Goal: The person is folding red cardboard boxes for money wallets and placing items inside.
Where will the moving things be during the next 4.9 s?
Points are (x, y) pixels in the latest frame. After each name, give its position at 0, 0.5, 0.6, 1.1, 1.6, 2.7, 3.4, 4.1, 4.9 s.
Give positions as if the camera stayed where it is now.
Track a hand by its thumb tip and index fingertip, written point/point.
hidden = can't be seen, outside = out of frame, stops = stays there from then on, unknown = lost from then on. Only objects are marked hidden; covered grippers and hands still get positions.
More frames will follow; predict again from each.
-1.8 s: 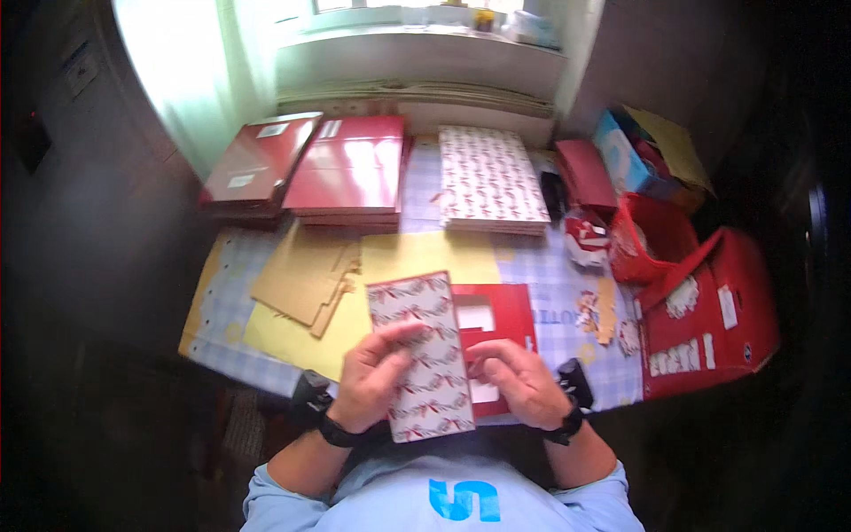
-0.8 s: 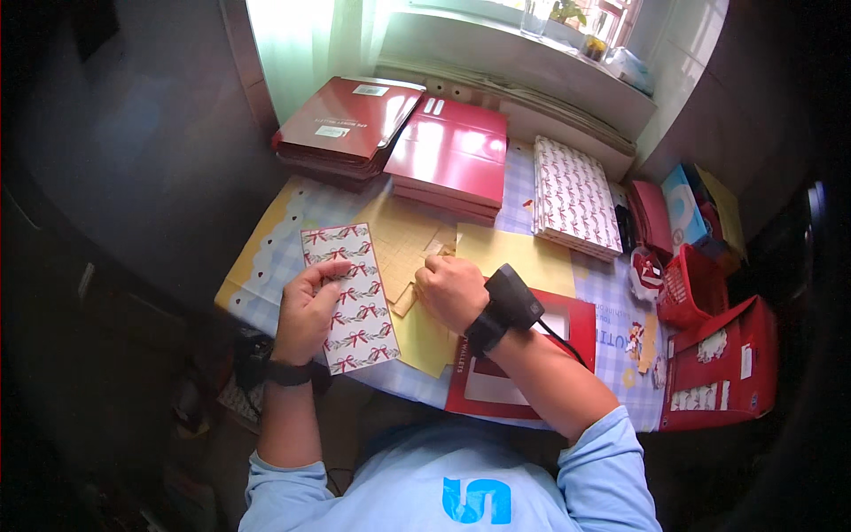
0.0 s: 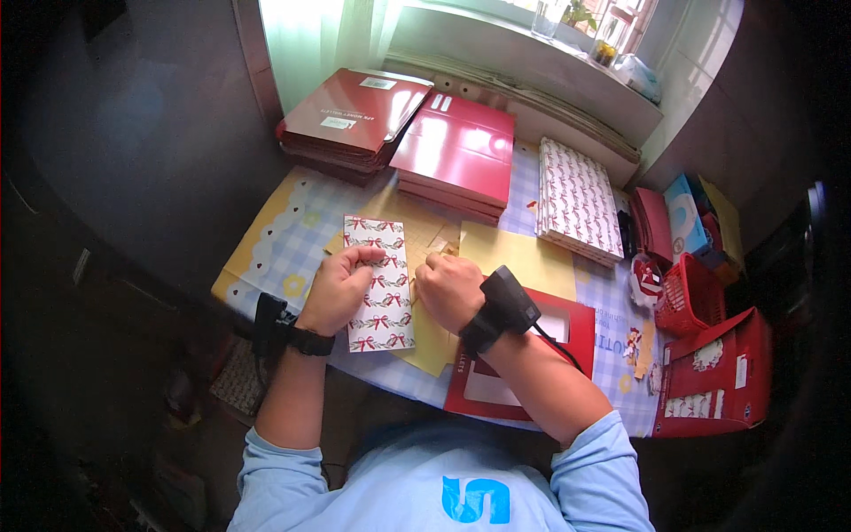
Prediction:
bow-patterned money wallet: (379, 285) (381, 284) (380, 284) (393, 303) (505, 381) (560, 395) (560, 390) (540, 333) (530, 326)
small square adhesive pad: hidden hidden hidden (457, 284) (521, 337) (571, 358) (573, 355) (546, 288) (537, 287)
left hand: (368, 271)/(383, 258) (369, 271)/(383, 259) (369, 271)/(383, 258) (386, 291)/(389, 243) (500, 377)/(504, 318) (551, 399)/(571, 343) (548, 386)/(569, 332) (529, 322)/(538, 263) (519, 318)/(530, 262)
right hand: (425, 282)/(429, 283) (425, 279)/(430, 281) (425, 278)/(430, 281) (469, 289)/(470, 283) (529, 363)/(531, 338) (570, 384)/(578, 362) (608, 358)/(615, 351) (639, 348)/(637, 346) (643, 339)/(640, 341)

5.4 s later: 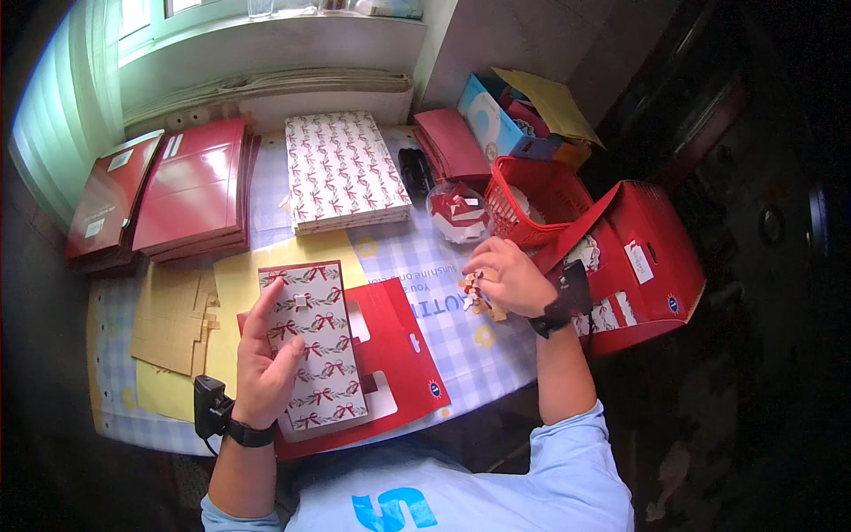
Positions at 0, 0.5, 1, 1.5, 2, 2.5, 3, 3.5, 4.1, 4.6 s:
bow-patterned money wallet: (312, 347) (311, 348) (311, 347) (313, 342) (312, 341) (313, 339) (333, 349) stops
small square adhesive pad: (300, 302) (297, 300) (298, 301) (300, 299) (299, 298) (298, 296) (327, 303) (330, 310) stops
small red label tag: hidden hidden hidden hidden (444, 215) (440, 225) (348, 336) (345, 343) stops
left hand: (297, 344)/(278, 280) (296, 344)/(277, 280) (295, 342)/(275, 279) (298, 342)/(308, 335) (296, 342)/(307, 334) (298, 340)/(312, 320) (352, 355)/(342, 331) (345, 357)/(344, 342) stops
right hand: (480, 281)/(475, 270) (475, 242)/(478, 240) (449, 225)/(456, 221) (452, 219)/(454, 216) (453, 220)/(457, 218) (443, 234)/(440, 226) (361, 356)/(350, 344) stops

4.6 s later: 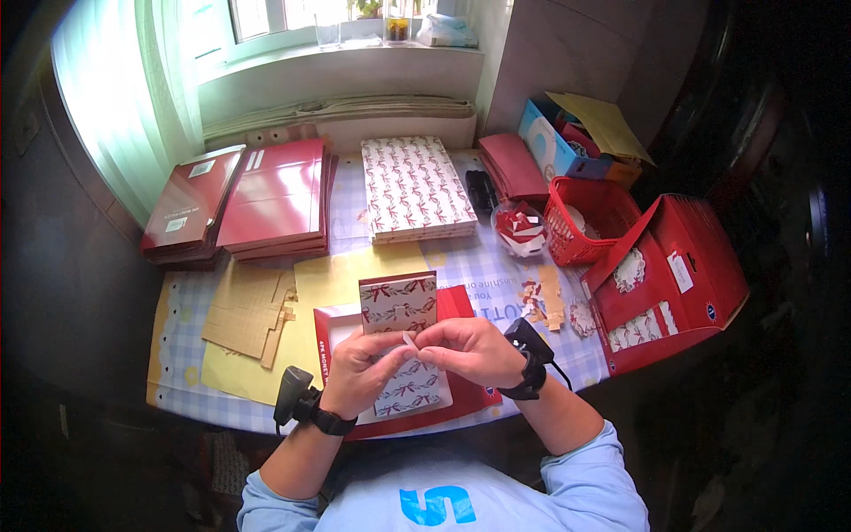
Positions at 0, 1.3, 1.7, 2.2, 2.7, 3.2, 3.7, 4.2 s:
bow-patterned money wallet: (403, 346) (391, 340) (402, 346) (422, 338) (446, 332) (450, 338) (452, 343) (439, 343)
small square adhesive pad: (400, 310) (380, 304) (397, 307) (423, 298) (451, 290) (451, 293) (451, 297) (433, 295)
small red label tag: (410, 342) (436, 368) (420, 338) (438, 328) (462, 319) (467, 320) (464, 330) (447, 327)
small red and white strip: hidden hidden hidden hidden hidden hidden (473, 323) (510, 350)
left hand: (408, 353)/(412, 340) (393, 341)/(394, 330) (411, 345)/(411, 340) (436, 342)/(435, 326) (461, 332)/(460, 322) unknown
right hand: (425, 355)/(413, 347) (444, 373)/(443, 368) (431, 354)/(428, 334) (450, 349)/(443, 331) (478, 333)/(465, 326) (481, 327)/(471, 326) (487, 330)/(486, 322) (515, 353)/(519, 345)

